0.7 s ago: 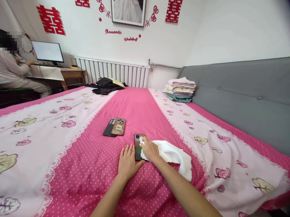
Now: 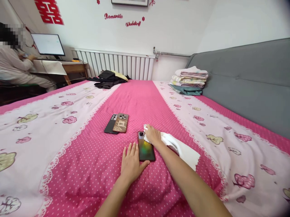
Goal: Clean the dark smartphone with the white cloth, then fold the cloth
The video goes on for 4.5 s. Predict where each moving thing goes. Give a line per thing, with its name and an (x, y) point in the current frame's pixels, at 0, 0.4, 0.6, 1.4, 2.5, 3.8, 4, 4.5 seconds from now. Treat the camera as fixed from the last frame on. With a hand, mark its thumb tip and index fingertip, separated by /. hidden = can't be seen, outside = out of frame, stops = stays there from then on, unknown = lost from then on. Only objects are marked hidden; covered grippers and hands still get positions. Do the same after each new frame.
white cloth: (180, 149) (180, 149) (181, 151) (187, 162) (183, 149) (190, 165) (190, 162) (182, 150)
right hand: (146, 129)/(146, 128) (145, 133)/(146, 131) (146, 138)/(146, 135) (147, 157)/(147, 153) (146, 129)/(147, 128) (148, 149)/(147, 146) (146, 140)/(146, 138) (145, 130)/(145, 129)

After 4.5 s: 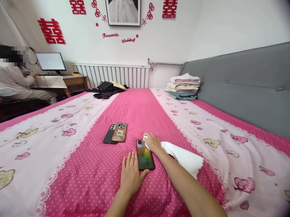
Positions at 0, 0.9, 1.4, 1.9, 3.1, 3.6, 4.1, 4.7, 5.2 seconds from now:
white cloth: (182, 157) (187, 168) (187, 167) (183, 161) (181, 159) (183, 162) (186, 166) (186, 165) (185, 162)
right hand: (145, 138)/(145, 137) (145, 167)/(145, 165) (145, 158)/(145, 156) (143, 141)/(143, 139) (143, 145)/(143, 143) (144, 155)/(144, 152) (146, 162)/(145, 158) (145, 152)/(145, 149) (143, 144)/(144, 142)

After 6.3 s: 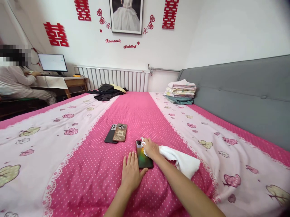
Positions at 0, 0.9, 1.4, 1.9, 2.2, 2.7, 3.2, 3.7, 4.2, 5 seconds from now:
white cloth: (180, 159) (181, 166) (184, 165) (181, 159) (179, 155) (180, 157) (181, 162) (181, 165) (183, 163) (180, 155)
right hand: (143, 143)/(143, 142) (145, 164)/(144, 161) (144, 156)/(145, 153) (143, 142)/(143, 140) (143, 139)/(144, 138) (143, 142)/(143, 140) (144, 155)/(143, 152) (146, 163)/(145, 161) (144, 151)/(144, 148) (143, 139)/(144, 139)

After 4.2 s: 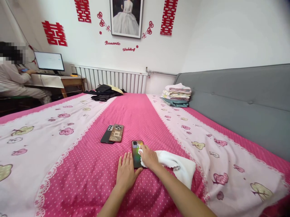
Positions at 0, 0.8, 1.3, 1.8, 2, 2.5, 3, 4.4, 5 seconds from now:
white cloth: (177, 163) (174, 155) (175, 160) (174, 164) (174, 164) (175, 167) (174, 164) (172, 160) (172, 164)
right hand: (140, 151)/(140, 149) (140, 140)/(140, 140) (138, 146)/(139, 144) (139, 159)/(139, 157) (140, 163)/(139, 160) (140, 165)/(138, 164) (133, 152)/(133, 150) (138, 150)/(139, 148) (137, 164)/(137, 162)

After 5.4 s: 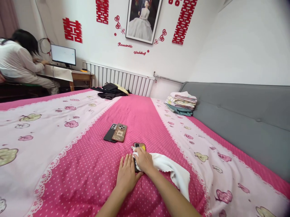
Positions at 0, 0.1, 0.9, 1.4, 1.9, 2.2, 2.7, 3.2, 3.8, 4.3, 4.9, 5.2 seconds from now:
left hand: (140, 171)/(134, 157) (141, 171)/(135, 157) (141, 171)/(135, 157) (141, 171)/(135, 157) (139, 170)/(134, 156) (137, 171)/(133, 157) (133, 175)/(132, 162) (134, 171)/(133, 168) stops
right hand: (134, 154)/(134, 152) (135, 151)/(135, 149) (139, 143)/(140, 142) (142, 146)/(143, 146) (142, 159)/(141, 156) (140, 164)/(140, 162) (133, 160)/(133, 158) (135, 146)/(136, 145) (140, 142)/(141, 142) (141, 151)/(142, 149) (139, 164)/(139, 162) (135, 165)/(135, 162)

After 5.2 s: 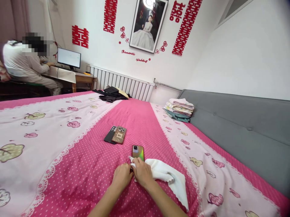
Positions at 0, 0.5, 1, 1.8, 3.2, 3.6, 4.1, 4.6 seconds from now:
white cloth: (169, 174) (169, 171) (167, 168) (170, 168) (166, 169) (163, 165) (164, 164) (168, 166)
right hand: (133, 166)/(133, 164) (132, 155)/(133, 153) (134, 148)/(135, 147) (139, 146)/(140, 146) (129, 158)/(129, 156) (130, 149)/(131, 148) (136, 145)/(136, 144) (139, 148)/(140, 147)

